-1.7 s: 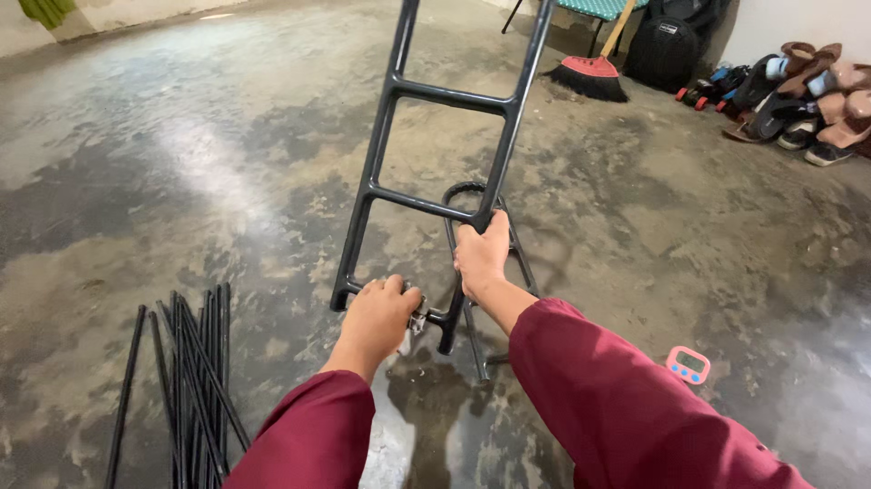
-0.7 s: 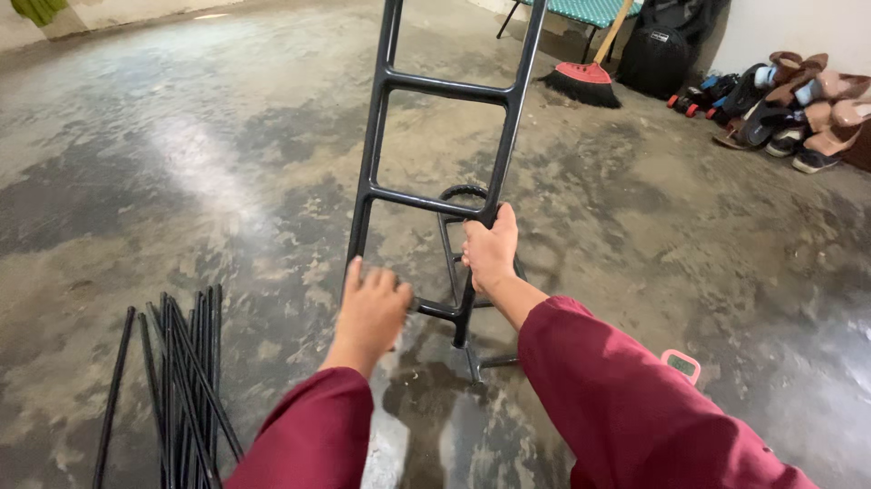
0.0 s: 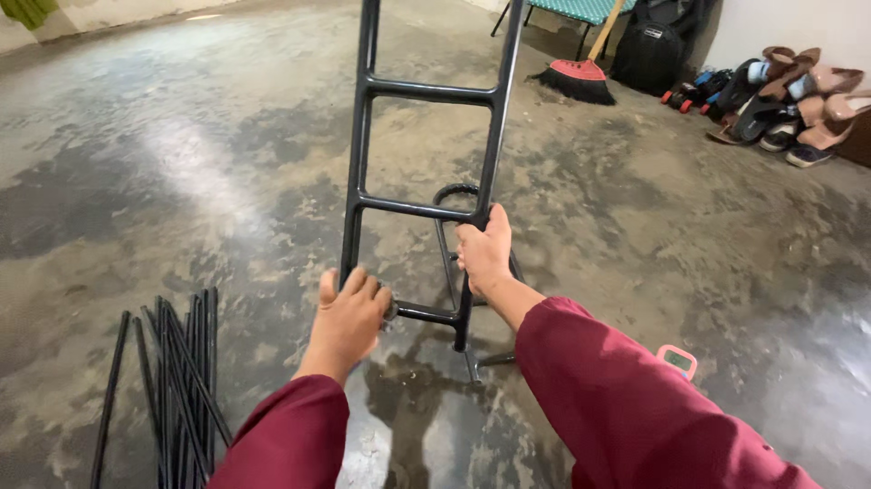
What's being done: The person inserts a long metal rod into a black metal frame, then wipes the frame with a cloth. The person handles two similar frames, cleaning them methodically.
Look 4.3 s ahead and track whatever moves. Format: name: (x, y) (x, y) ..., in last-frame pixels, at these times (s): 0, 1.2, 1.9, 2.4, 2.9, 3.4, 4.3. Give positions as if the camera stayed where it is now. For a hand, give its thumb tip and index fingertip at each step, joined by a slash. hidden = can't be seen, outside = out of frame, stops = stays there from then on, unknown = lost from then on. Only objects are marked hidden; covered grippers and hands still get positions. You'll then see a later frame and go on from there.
black ladder-like frame with arched top: (430, 103) (416, 104) (410, 96) (458, 86) (411, 94) (415, 91) (380, 101)
grey and blue cloth: (381, 321) (430, 351) (408, 343) (415, 314) (362, 324) (379, 324) (361, 320)
left hand: (374, 307)/(382, 300) (421, 322)/(431, 315) (401, 316)/(411, 306) (403, 309)/(419, 299) (352, 299)/(364, 295) (355, 303)/(350, 283) (351, 274)/(326, 279)
right hand: (461, 230)/(473, 218) (450, 229)/(461, 216) (445, 229)/(459, 215) (455, 219)/(473, 208) (447, 223)/(459, 207) (458, 218)/(472, 205) (439, 232)/(450, 217)

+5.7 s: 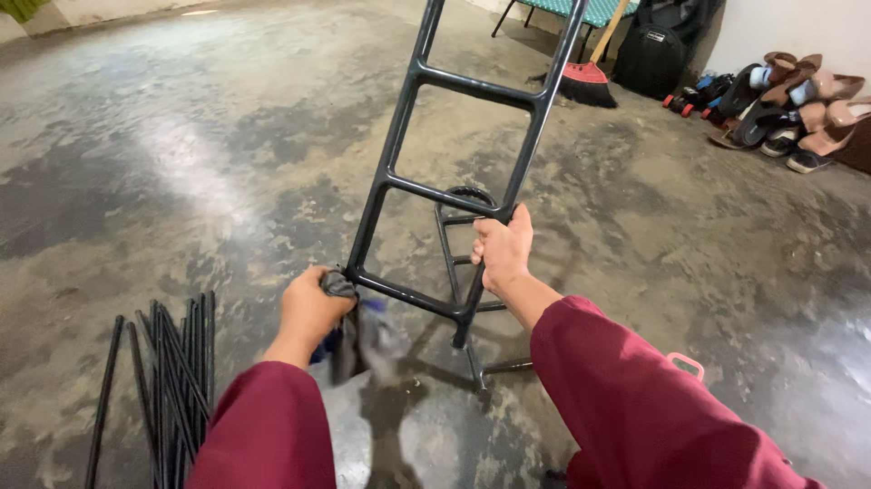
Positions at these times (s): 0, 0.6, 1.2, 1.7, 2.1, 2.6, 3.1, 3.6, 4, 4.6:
black ladder-like frame with arched top: (476, 92) (474, 91) (481, 106) (513, 109) (543, 93) (533, 100) (489, 100) (405, 101) (450, 140) (430, 288)
grey and blue cloth: (354, 326) (358, 333) (342, 287) (374, 312) (408, 293) (402, 306) (353, 293) (339, 335) (321, 285) (247, 324)
left hand: (352, 294)/(337, 275) (354, 295)/(336, 288) (354, 286)/(330, 276) (379, 291)/(371, 266) (424, 303)/(397, 269) (409, 307)/(395, 284) (377, 261)/(338, 249) (356, 277)/(333, 264) (337, 274)/(321, 257) (310, 293)/(312, 271)
right hand: (477, 222)/(497, 215) (475, 223)/(494, 214) (475, 228)/(495, 218) (467, 214)/(488, 215) (467, 205)/(489, 209) (463, 217)/(489, 207) (475, 227)/(492, 215) (451, 240)/(460, 218) (458, 236)/(501, 197) (490, 270)/(492, 254)

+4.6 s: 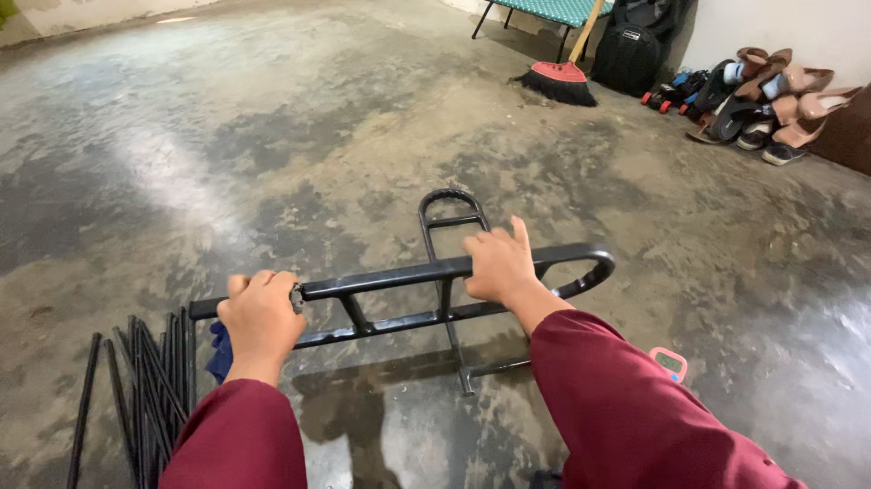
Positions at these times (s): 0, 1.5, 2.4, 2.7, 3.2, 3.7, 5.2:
black ladder-like frame with arched top: (415, 296) (404, 299) (409, 296) (387, 297) (380, 300) (387, 297) (356, 310)
grey and blue cloth: (229, 342) (270, 352) (210, 372) (229, 363) (260, 349) (290, 336) (343, 351)
left hand: (293, 308)/(294, 284) (330, 295)/(333, 260) (263, 320)/(259, 273) (313, 297)/(324, 254) (363, 290)/(373, 250) (333, 293)/(340, 254) (338, 306)/(346, 287)
right hand: (474, 275)/(475, 259) (457, 280)/(462, 273) (466, 276)/(474, 267) (447, 277)/(449, 274) (434, 283)/(439, 277) (445, 280)/(449, 274) (443, 298)/(466, 276)

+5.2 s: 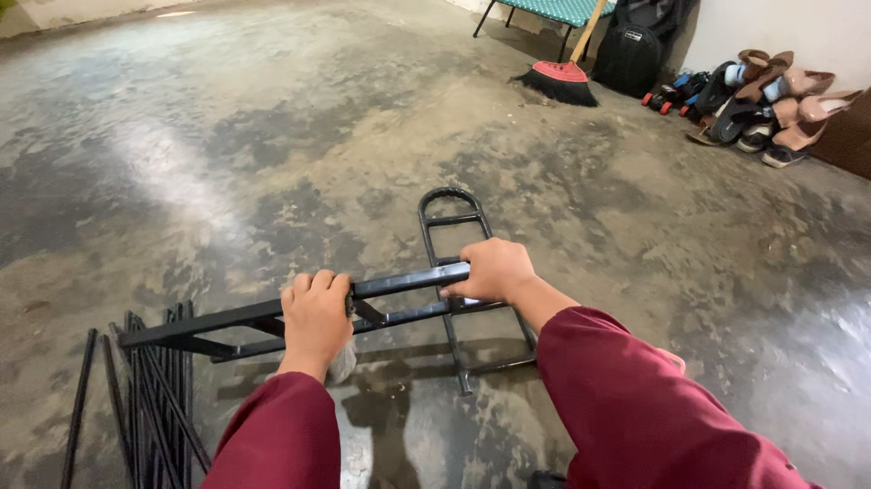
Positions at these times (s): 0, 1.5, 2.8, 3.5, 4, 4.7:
grey and blue cloth: (343, 348) (348, 355) (365, 297) (288, 286) (336, 285) (384, 280)
left hand: (338, 303)/(347, 284) (336, 308)/(337, 284) (397, 284)/(328, 257) (296, 292)/(277, 268) (360, 296)/(325, 263) (392, 312)/(396, 285)
right hand: (445, 296)/(468, 274) (434, 311)/(457, 288) stops

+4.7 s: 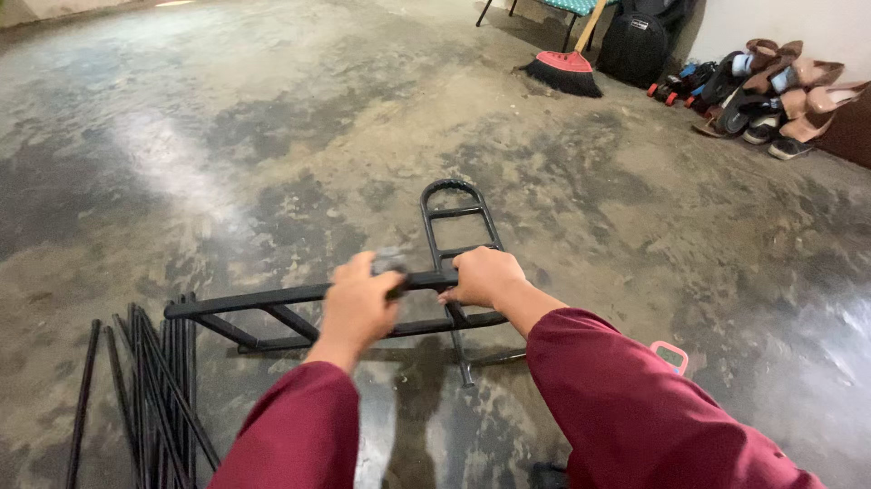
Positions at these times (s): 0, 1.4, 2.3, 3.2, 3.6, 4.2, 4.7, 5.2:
black ladder-like frame with arched top: (351, 310) (348, 311) (351, 308) (357, 277) (386, 248) (387, 240) (401, 228) (388, 231)
grey and blue cloth: (386, 272) (382, 277) (341, 277) (380, 244) (370, 229) (355, 206) (339, 197) (314, 196)
left hand: (394, 304)/(399, 277) (383, 299)/(388, 264) (348, 308)/(353, 274) (388, 264)/(389, 244) (393, 241)/(377, 218) (382, 230)/(369, 196) (371, 220)/(354, 187) (354, 207)/(328, 187)
right hand: (440, 304)/(463, 281) (434, 302)/(458, 281) (432, 301)/(456, 281) (464, 244)/(472, 222) (487, 202)/(525, 171) (498, 200)/(499, 198) (464, 185)/(479, 197) (454, 188)/(476, 161)

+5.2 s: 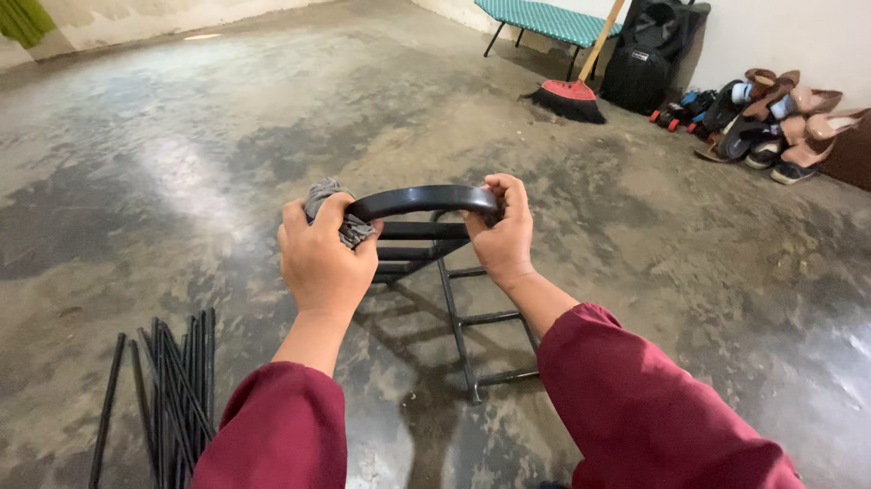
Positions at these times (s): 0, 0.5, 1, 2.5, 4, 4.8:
black ladder-like frame with arched top: (406, 247) (399, 275) (389, 289) (384, 282) (392, 276) (407, 246)
grey and blue cloth: (340, 215) (311, 213) (289, 219) (295, 271) (310, 312) (400, 275)
left hand: (375, 225)/(353, 206) (344, 212)/(310, 194) (324, 223)/(289, 197) (313, 229)/(295, 221) (333, 297)/(321, 262) (415, 287)/(389, 269)
right hand: (466, 209)/(487, 184) (459, 170)/(473, 174) (443, 183)/(452, 179) (432, 183)/(439, 170) (437, 177)/(461, 130) (419, 168)/(423, 151)

